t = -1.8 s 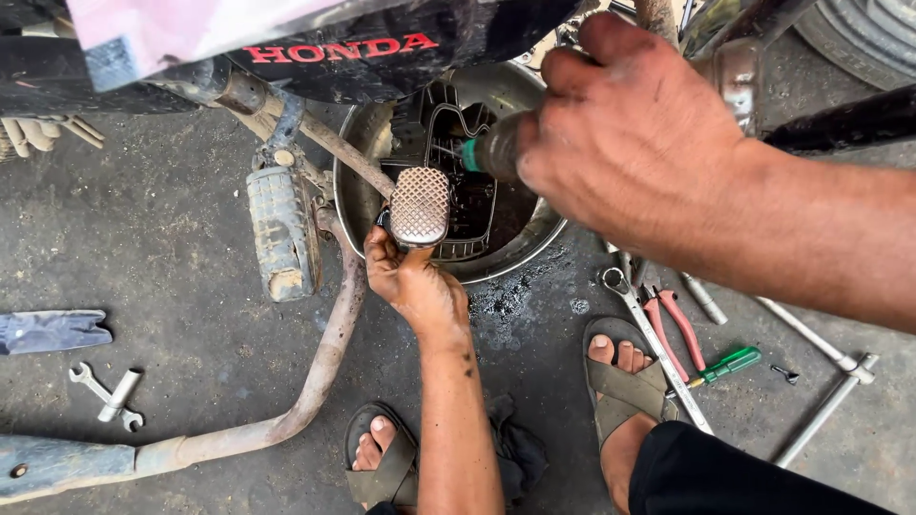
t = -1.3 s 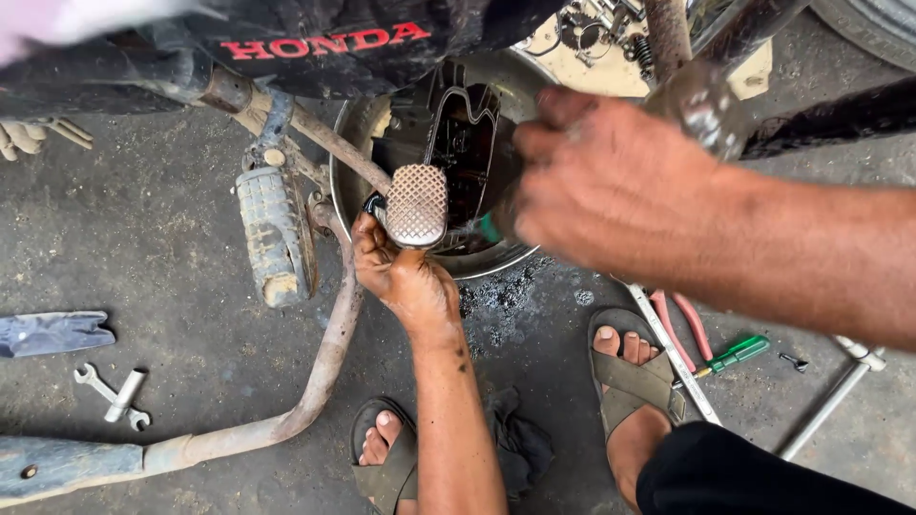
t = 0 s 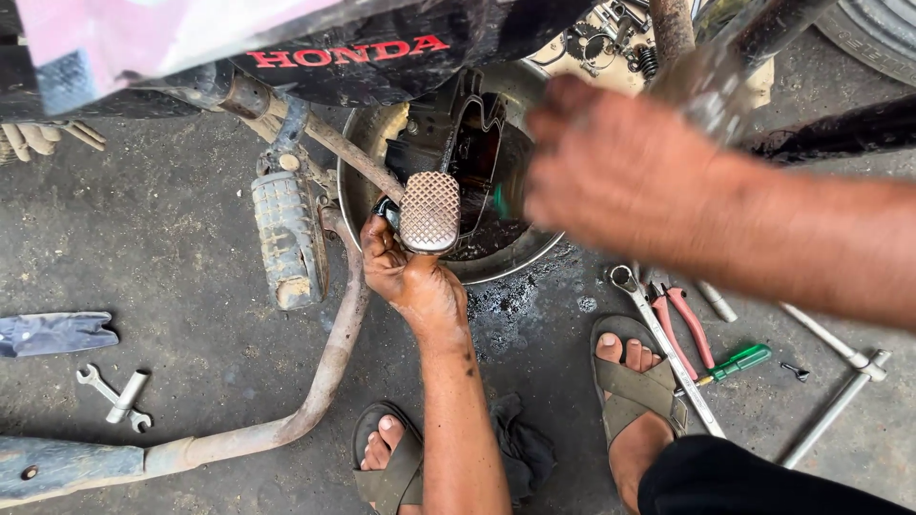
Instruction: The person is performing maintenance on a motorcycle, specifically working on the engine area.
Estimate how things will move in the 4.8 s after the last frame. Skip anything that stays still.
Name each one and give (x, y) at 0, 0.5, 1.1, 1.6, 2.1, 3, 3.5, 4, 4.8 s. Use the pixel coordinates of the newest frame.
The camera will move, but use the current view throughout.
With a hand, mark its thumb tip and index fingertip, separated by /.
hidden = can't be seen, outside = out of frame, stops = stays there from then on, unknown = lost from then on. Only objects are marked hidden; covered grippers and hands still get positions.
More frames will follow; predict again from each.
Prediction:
clear plastic bottle with green cap: (637, 133) (632, 140) (655, 113) (665, 116) (664, 109) (574, 133) (569, 113) (565, 144) (575, 105)
black metal engine valve cover: (444, 164) (446, 169) (446, 166) (444, 165) (442, 162) (422, 164) (426, 163) (426, 161) (437, 177)
left hand: (430, 228)/(389, 214) (429, 227)/(391, 210) (427, 223)/(389, 212) (432, 221)/(393, 211) (433, 218)/(393, 212) (440, 229)/(400, 217) (437, 214)/(400, 210) (454, 211)/(404, 203) (417, 226)/(388, 221)
right hand: (618, 195)/(617, 171) (589, 196)/(603, 175) (623, 177)/(624, 158) (635, 168)/(647, 145) (599, 162)/(613, 141) (550, 175)/(548, 161) (569, 183)/(572, 161) (564, 197)/(554, 170) (575, 180)/(587, 164)

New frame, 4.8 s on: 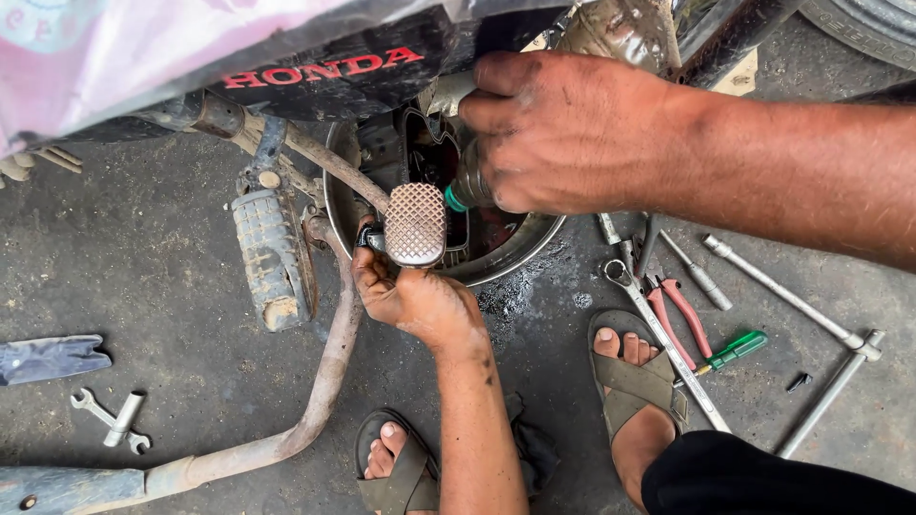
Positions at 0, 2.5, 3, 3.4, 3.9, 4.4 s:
clear plastic bottle with green cap: (561, 103) hidden hidden hidden (568, 73) (593, 75)
black metal engine valve cover: (422, 183) hidden hidden hidden (436, 138) (452, 162)

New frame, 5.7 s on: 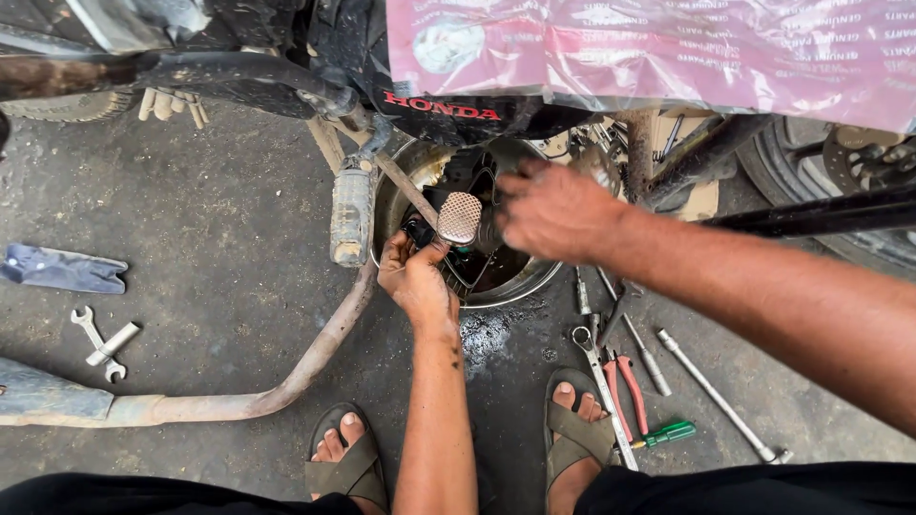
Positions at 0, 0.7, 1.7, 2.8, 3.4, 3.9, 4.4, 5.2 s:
clear plastic bottle with green cap: (551, 203) (540, 215) (550, 222) (590, 183) (569, 217) (573, 218) (570, 221) (580, 188)
right hand: (541, 232)/(540, 220) (520, 258)/(532, 248) (532, 259)/(546, 248) (579, 203)/(575, 217) (552, 251)/(572, 243) (560, 251)/(574, 248) (560, 252)/(574, 249) (567, 217)/(571, 212)

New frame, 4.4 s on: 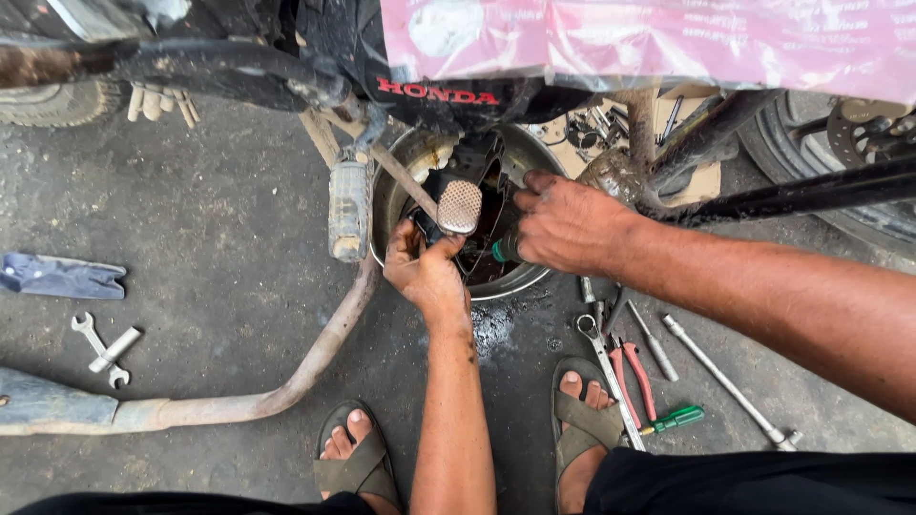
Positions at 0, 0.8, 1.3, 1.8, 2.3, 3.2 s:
clear plastic bottle with green cap: (572, 207) (581, 172) (570, 170) (558, 209) (586, 191) (598, 312)
black metal engine valve cover: (458, 207) (457, 211) (453, 213) (458, 221) (469, 232) (524, 205)
left hand: (452, 239)/(419, 218) (448, 240)/(422, 219) (449, 240)/(423, 217) (443, 243)/(421, 224) (415, 249)/(403, 226) (518, 249)/(492, 207)
right hand: (564, 239)/(578, 235) (569, 203)/(573, 198) (533, 209)/(539, 195) (546, 233)/(544, 221) (559, 217)/(565, 209) (577, 357)/(581, 343)

